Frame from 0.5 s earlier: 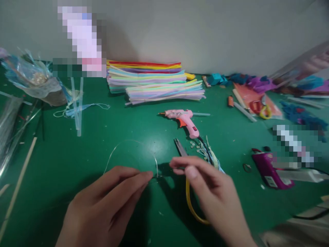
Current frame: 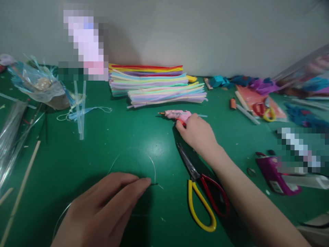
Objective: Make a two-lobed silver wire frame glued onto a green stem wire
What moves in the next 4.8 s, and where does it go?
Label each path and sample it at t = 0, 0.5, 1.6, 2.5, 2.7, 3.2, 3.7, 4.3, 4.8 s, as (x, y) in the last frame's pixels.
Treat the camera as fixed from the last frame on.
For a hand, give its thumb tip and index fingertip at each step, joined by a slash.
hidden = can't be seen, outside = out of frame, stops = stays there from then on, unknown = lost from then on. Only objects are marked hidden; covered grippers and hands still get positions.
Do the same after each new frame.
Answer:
green stem wire with silver wire lobe: (153, 184) hidden hidden (139, 159) stops
thin silver wire: hidden hidden (132, 155) (124, 154) (124, 155) (122, 157) (120, 161) (120, 168) (121, 169)
pink hot glue gun: (179, 116) (191, 115) (191, 145) (203, 147) (202, 145) (206, 143) (206, 143) (206, 141) (208, 140)
left hand: (134, 199)/(147, 183) (132, 176)/(135, 165) (141, 145)/(141, 154) (138, 139)/(138, 145) (138, 138)/(138, 145) (137, 138)/(137, 148) (136, 138)/(136, 146) (137, 136)/(137, 145) (139, 137)/(136, 150)
right hand: (179, 122)/(189, 121) (184, 125)/(197, 128) (189, 153)/(196, 155) (195, 152)/(196, 146) (195, 151)/(201, 160) (199, 150)/(208, 162) (198, 150)/(205, 159) (198, 149)/(208, 159) (200, 148)/(212, 159)

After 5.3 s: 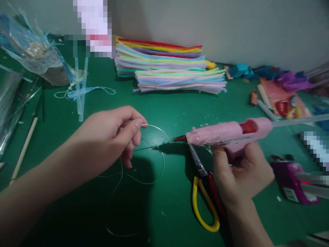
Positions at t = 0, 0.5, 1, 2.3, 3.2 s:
thin silver wire: (121, 158) (124, 158) (124, 159) (120, 178) (113, 170)
pink hot glue gun: (229, 134) (229, 134) (230, 134) (244, 139) (242, 138)
left hand: (144, 124)/(140, 136) (146, 121)/(145, 128) (146, 123)/(145, 133) (167, 142)/(166, 152) (163, 145)/(165, 153)
right hand: (216, 143)/(226, 156) (215, 143)/(226, 157) (217, 143)/(228, 159) (210, 140)/(245, 133) (224, 143)/(248, 134)

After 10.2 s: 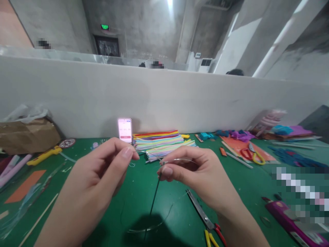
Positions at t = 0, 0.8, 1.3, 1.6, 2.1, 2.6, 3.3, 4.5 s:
green stem wire with silver wire lobe: (155, 193) (145, 195) (146, 195) (150, 195) (149, 193) stops
thin silver wire: (138, 151) (144, 154) stops
left hand: (130, 152)/(133, 160) (135, 154)/(138, 156) (135, 156)/(138, 155) unknown
right hand: (158, 176)/(164, 164) (155, 174)/(160, 168) (155, 176)/(159, 168) (157, 176)/(160, 169) (156, 174)/(161, 167) (156, 173)/(160, 166) (156, 171)/(159, 163) (156, 172)/(157, 168)

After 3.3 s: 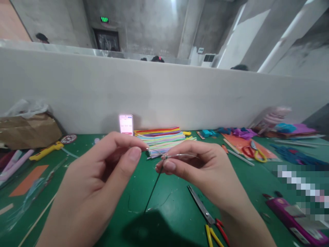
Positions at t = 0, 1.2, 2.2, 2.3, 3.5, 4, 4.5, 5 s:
green stem wire with silver wire lobe: (154, 187) (152, 188) (152, 189) (152, 188) (149, 192) (148, 193) (147, 194) (144, 192)
left hand: (140, 149)/(142, 149) (136, 150)/(141, 151) (136, 152)/(142, 154) (137, 153)/(143, 155) (134, 150)/(138, 152) stops
right hand: (161, 166)/(164, 159) (160, 167)/(162, 164) (162, 170)/(165, 167) (160, 167)/(166, 162) (158, 169)/(160, 165) (157, 173)/(163, 151) (158, 171)/(163, 161) (157, 166)/(159, 157)

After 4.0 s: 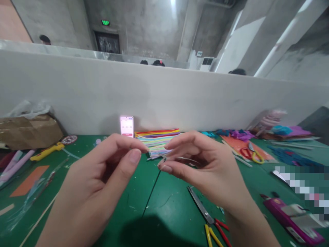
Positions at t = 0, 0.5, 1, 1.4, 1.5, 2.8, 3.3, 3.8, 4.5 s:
left hand: (138, 150)/(142, 152) (140, 149)/(145, 152) (139, 149)/(144, 152) (139, 148)/(142, 151) (141, 149)/(144, 152) (142, 145)/(143, 151) (139, 147)/(141, 150) (144, 148)/(143, 150) (139, 143)/(140, 147)
right hand: (160, 171)/(165, 150) (161, 170)/(166, 159) (160, 164)/(162, 156) (158, 164)/(160, 157) (157, 160)/(161, 157) (159, 166)/(162, 156) (171, 162)/(166, 160) (169, 158)/(163, 161) (164, 165)/(164, 152)

